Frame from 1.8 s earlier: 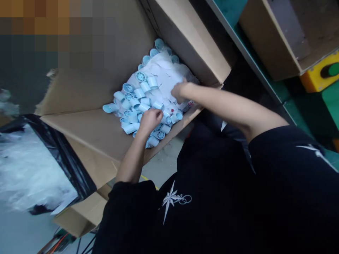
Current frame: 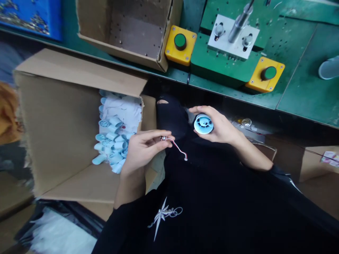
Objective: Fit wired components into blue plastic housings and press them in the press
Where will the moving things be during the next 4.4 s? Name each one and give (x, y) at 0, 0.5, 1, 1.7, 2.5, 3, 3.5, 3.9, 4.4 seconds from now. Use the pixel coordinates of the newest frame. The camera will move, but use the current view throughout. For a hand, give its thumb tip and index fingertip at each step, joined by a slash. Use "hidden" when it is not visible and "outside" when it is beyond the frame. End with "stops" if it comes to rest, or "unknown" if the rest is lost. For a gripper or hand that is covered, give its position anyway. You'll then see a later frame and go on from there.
light blue plastic housing: (203, 124) (199, 132) (200, 134) (195, 135) (193, 136) (197, 135) (204, 138) (202, 130) (200, 135)
small component with red and white wires: (171, 140) (186, 136) (185, 139) (192, 151) (184, 147) (184, 139) (181, 141) (185, 144) (191, 137)
left hand: (172, 140)/(172, 134) (189, 141)/(187, 135) (191, 143)/(188, 136) (200, 152)/(193, 157) (193, 145)/(187, 146) (180, 137)/(183, 135) (170, 140)/(176, 140) (174, 142)/(179, 143) (186, 136)/(189, 136)
right hand: (196, 132)/(192, 113) (193, 144)/(189, 123) (193, 146)/(190, 123) (192, 146)/(185, 131) (189, 148)/(191, 137) (190, 149)/(186, 134) (198, 144)/(200, 146) (194, 150)/(189, 118) (192, 149)/(185, 124)

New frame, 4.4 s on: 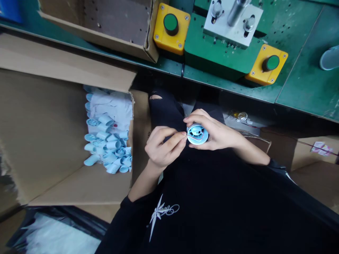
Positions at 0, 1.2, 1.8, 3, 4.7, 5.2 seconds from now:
light blue plastic housing: (198, 134) (194, 134) (194, 134) (190, 136) hidden hidden
small component with red and white wires: (188, 136) (182, 142) (189, 138) hidden hidden hidden
left hand: (182, 135)/(186, 135) (180, 138)/(182, 141) (181, 138)/(181, 147) (189, 134)/(187, 132) (138, 113)/(138, 115) (82, 142)/(90, 147)
right hand: (190, 148)/(181, 122) (188, 142)/(180, 128) (185, 143)/(178, 128) (180, 142)/(175, 124) unknown

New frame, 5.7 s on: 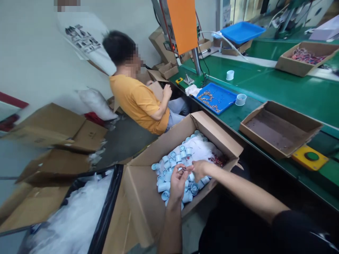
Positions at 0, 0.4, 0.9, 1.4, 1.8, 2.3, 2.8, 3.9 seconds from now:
light blue plastic housing: hidden (283, 241) (295, 247) (301, 237) (302, 225) (302, 223) (298, 221) (297, 226)
small component with red and white wires: (181, 170) (244, 200) (285, 224) (280, 217) (285, 222) (278, 218) (275, 218) hidden
left hand: (187, 171)/(184, 169) (255, 205)/(246, 200) (285, 228)/(296, 224) (278, 220)/(282, 213) (287, 224)/(287, 221) (287, 221)/(284, 217) (286, 221)/(280, 218) (298, 225)/(291, 223)
right hand: (193, 178)/(191, 169) outside/(261, 225) outside/(273, 226) (300, 251)/(283, 214) (294, 230)/(295, 209) (292, 227)/(296, 207) (288, 225)/(291, 206) (287, 229)/(287, 209)

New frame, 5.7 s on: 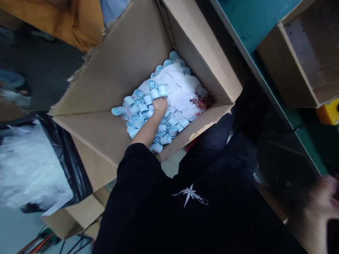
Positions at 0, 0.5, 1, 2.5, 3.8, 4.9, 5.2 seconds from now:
light blue plastic housing: hidden hidden (231, 140) (297, 209) (281, 184) (271, 183) (270, 181)
small component with red and yellow wires: hidden hidden hidden (263, 179) (273, 188) (271, 183) (270, 184)
left hand: (163, 101)/(163, 101) (161, 105)/(162, 102) (161, 104)/(160, 102) (246, 169)/(249, 166) (269, 190)/(283, 189) (262, 183)/(274, 186) (265, 189)/(273, 188)
right hand: (285, 174)/(289, 157) (163, 137)/(169, 133) (227, 153)/(227, 132) (310, 232)/(276, 201) (267, 188)/(283, 174) (259, 186)/(270, 173) (260, 185)/(266, 171)

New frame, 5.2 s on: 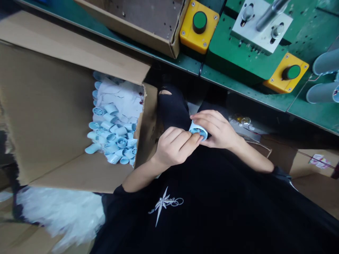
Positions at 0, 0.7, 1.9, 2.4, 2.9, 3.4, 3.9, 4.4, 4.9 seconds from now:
light blue plastic housing: (199, 131) (196, 128) (193, 127) (193, 129) (193, 129) (196, 136) (198, 134) (187, 129) (179, 127)
small component with red and yellow wires: (198, 134) (194, 132) (191, 131) (188, 131) (194, 133) (200, 135) (201, 133) (191, 129) (167, 123)
left hand: (197, 140)/(201, 136) (195, 135)/(197, 129) (194, 133)/(193, 129) (191, 130)/(186, 130) (195, 129)/(195, 129) (186, 131)/(195, 116) (187, 125)/(191, 118) (180, 115)/(181, 115) (159, 122)/(162, 120)
right hand: (193, 140)/(188, 125) (190, 135)/(190, 119) (189, 133)/(187, 118) (189, 132)/(186, 119) (191, 132)/(185, 121) (188, 143)/(186, 127) (189, 143)/(187, 125) (187, 143)/(186, 128) (183, 128)/(176, 126)

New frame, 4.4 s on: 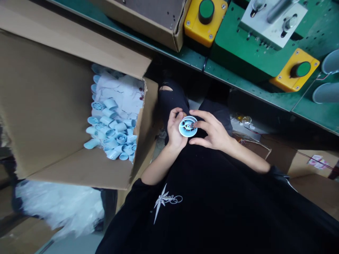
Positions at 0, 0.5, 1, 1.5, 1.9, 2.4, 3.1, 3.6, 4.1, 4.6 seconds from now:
light blue plastic housing: (188, 126) (180, 124) (181, 121) (184, 124) (176, 126) (181, 124) (197, 125) (281, 132) outside outside
small component with red and yellow wires: (193, 126) (167, 120) (169, 112) (194, 127) (170, 113) (181, 123) (226, 127) (279, 131) outside outside
left hand: (182, 112)/(183, 112) (160, 118)/(163, 117) (163, 106)/(161, 106) (164, 112)/(165, 110) (162, 107)/(159, 104) (167, 103)/(162, 105) (187, 107)/(189, 106) (244, 99)/(243, 91) (171, 19)/(176, 8) (166, 21)/(168, 31)
right hand: (188, 141)/(188, 125) (184, 126)/(176, 123) (186, 124)/(179, 115) (192, 130)/(187, 124) (183, 133)/(178, 125) (180, 139)/(178, 113) (195, 126)/(191, 116) (248, 140)/(281, 105) outside outside

